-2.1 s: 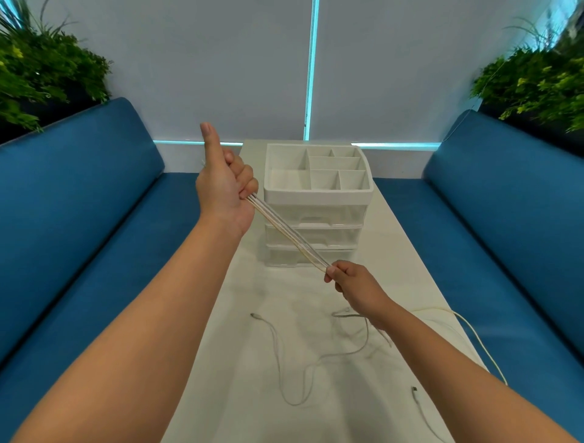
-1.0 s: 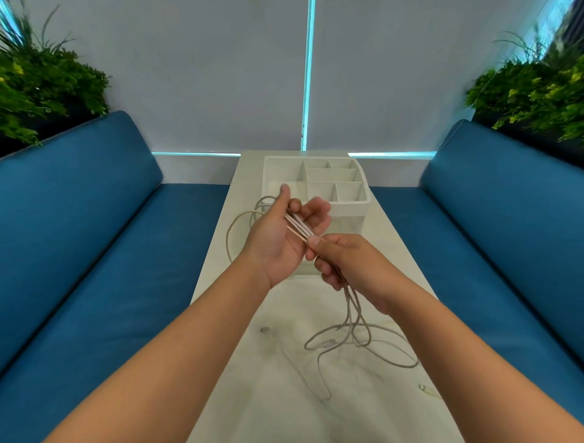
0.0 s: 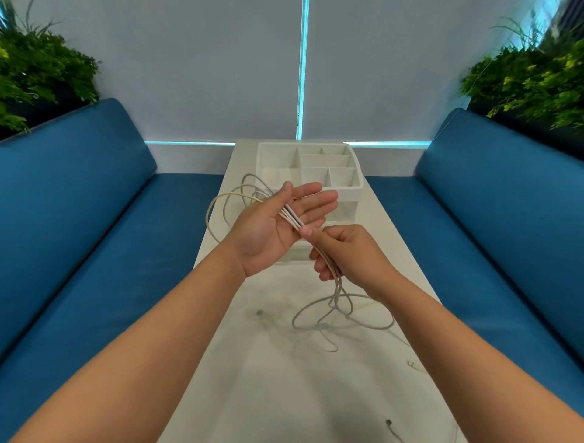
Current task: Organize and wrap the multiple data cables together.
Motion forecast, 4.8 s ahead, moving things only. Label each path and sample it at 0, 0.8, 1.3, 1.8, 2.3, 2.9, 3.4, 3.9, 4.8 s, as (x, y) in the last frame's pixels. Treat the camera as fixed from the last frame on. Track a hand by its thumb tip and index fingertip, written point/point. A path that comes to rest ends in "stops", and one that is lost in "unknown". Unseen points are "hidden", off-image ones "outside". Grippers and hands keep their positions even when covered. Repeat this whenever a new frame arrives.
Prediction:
bundle of white data cables: (296, 222) (294, 238) (294, 237) (295, 235) (293, 243) (296, 249) (294, 253) (301, 251) (312, 237)
left hand: (289, 186)/(322, 190) (282, 184)/(312, 184) (289, 195)/(319, 198) (285, 188)/(315, 189) (280, 183)/(306, 192) (250, 166)/(272, 170) (245, 163)/(266, 165) (236, 163)/(258, 166) (247, 154)/(266, 160)
right hand: (302, 230)/(310, 257) (300, 252)/(310, 263) (301, 244)/(295, 250) (299, 242)/(297, 245) (295, 255)/(287, 270) (316, 261)/(307, 295) (315, 276)/(310, 302) (333, 275)/(341, 297) (345, 259)/(348, 277)

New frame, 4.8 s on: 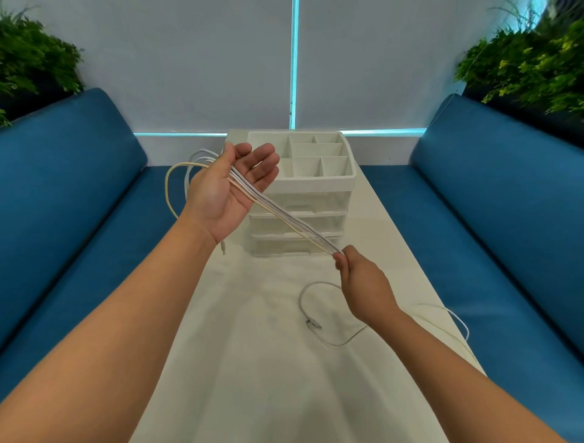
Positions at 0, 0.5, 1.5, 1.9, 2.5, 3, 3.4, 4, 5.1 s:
bundle of white data cables: (303, 229) (299, 229) (294, 236) (289, 202) (291, 232) (302, 242) (286, 223) (295, 169) (305, 154)
left hand: (233, 144)/(253, 150) (229, 136)/(252, 139) (236, 132)/(241, 148) (264, 121)/(269, 138) (238, 126)/(245, 140) (258, 127)/(266, 144) (243, 139)/(248, 152) (210, 123)/(236, 118) (310, 121)/(348, 133)
right hand: (338, 250)/(341, 268) (340, 263)/(320, 269) (335, 267)/(341, 301) (293, 194)/(282, 216) (315, 271)/(318, 294) (272, 193)/(278, 217) (297, 243)/(307, 264) (325, 179)/(332, 210) (308, 164)/(299, 189)

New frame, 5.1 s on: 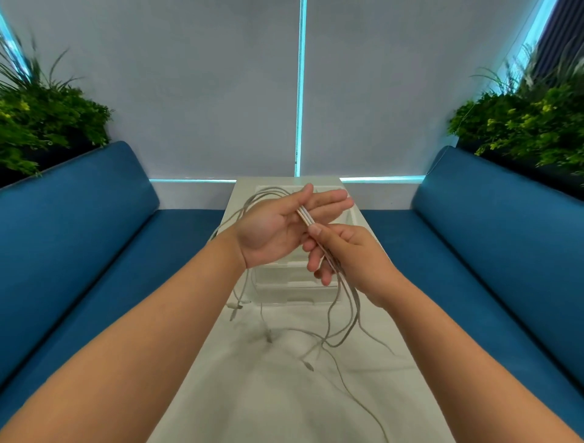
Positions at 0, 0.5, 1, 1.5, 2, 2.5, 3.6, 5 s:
bundle of white data cables: (307, 217) (307, 195) (300, 212) (283, 263) (281, 222) (291, 222) (312, 227) (289, 190)
left hand: (311, 189)/(346, 198) (326, 164)/(347, 186) (312, 166)/(326, 176) (310, 170)/(303, 201) (284, 125)/(279, 150) (294, 117)/(295, 141) (333, 111)/(331, 146) (285, 109)/(290, 130)
right hand: (310, 227)/(301, 249) (305, 203)/(288, 209) (299, 217)/(283, 236) (295, 204)/(275, 171) (283, 241)/(283, 272) (303, 250)/(296, 275) (305, 289)/(301, 300) (284, 194)/(270, 214)

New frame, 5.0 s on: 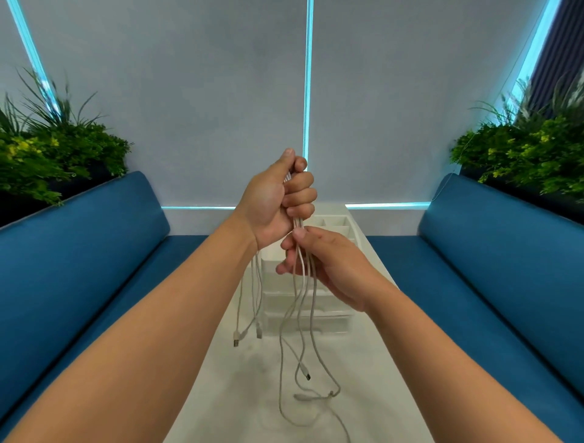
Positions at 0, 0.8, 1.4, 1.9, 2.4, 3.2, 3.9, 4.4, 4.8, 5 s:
bundle of white data cables: (298, 225) (304, 248) (309, 239) (320, 293) (313, 238) (308, 225) (296, 238) (296, 249) (299, 249) (301, 244)
left hand: (294, 153)/(299, 172) (289, 157)/(297, 179) (293, 158)/(305, 180) (341, 183)/(365, 207) (348, 133)/(345, 154) (306, 133)/(307, 153) (291, 149)/(290, 170) (289, 165)/(289, 183) (300, 168)/(300, 188) (302, 165)/(302, 185)
right hand: (294, 229)/(281, 248) (310, 271)/(296, 285) (311, 248)/(295, 269) (324, 211)/(319, 237) (332, 204)/(322, 232) (320, 244)/(308, 278) (302, 273)/(287, 265) (298, 282)/(301, 275) (295, 288)/(306, 291) (301, 261)/(302, 258)

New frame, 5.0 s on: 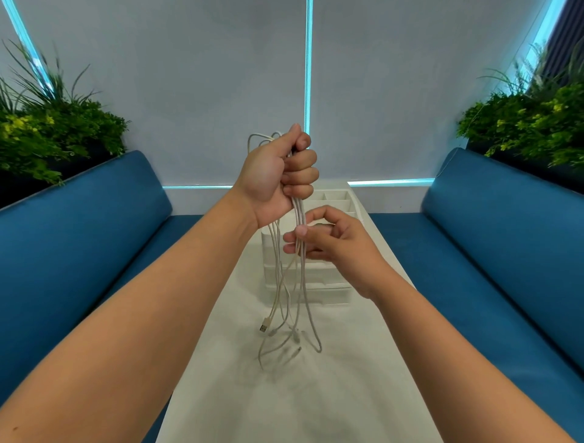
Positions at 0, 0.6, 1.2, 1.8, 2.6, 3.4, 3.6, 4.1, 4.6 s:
bundle of white data cables: (298, 212) (298, 217) (290, 216) (297, 220) (308, 225) (308, 249) (313, 246) (318, 226) (321, 235)
left hand: (299, 131)/(299, 151) (295, 130)/(296, 150) (286, 129)/(285, 149) (293, 132)/(293, 152) (300, 135)/(301, 155) (293, 159)/(298, 185) (300, 149)/(306, 177) (311, 123)/(313, 150) (319, 129)/(320, 160)
right hand: (298, 229)/(300, 227) (298, 250)/(301, 248) (298, 273)/(293, 276) (303, 276)/(296, 277) (326, 268)/(311, 277) (316, 286)/(310, 297) (318, 275)/(314, 289) (319, 303)/(311, 316) (337, 306)/(331, 314)

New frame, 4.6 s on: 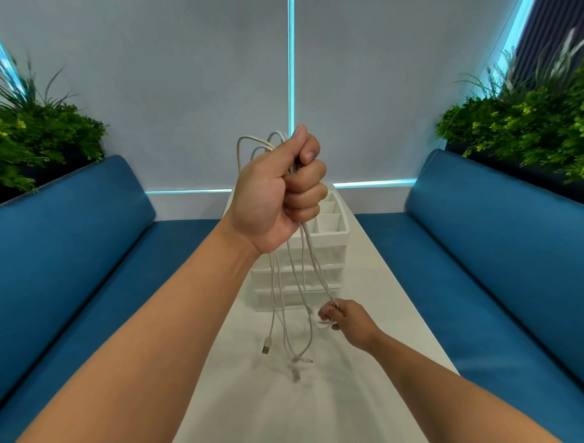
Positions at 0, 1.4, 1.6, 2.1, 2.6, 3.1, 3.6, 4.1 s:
bundle of white data cables: (307, 237) (302, 207) (308, 205) (325, 250) (297, 252) (299, 236) (307, 239) (312, 216)
left hand: (301, 133)/(302, 164) (292, 97)/(295, 127) (298, 85)/(301, 119) (341, 120)/(338, 163) (302, 131)/(297, 170) (302, 107)/(298, 148) (322, 112)/(316, 149) (307, 130)/(313, 149)
right hand: (325, 307)/(319, 315) (332, 315)/(325, 325) (336, 323)/(321, 325) (349, 307)/(342, 305) (356, 321)/(352, 324) (344, 318)/(332, 325) (329, 333)/(329, 316) (324, 210)/(310, 213)

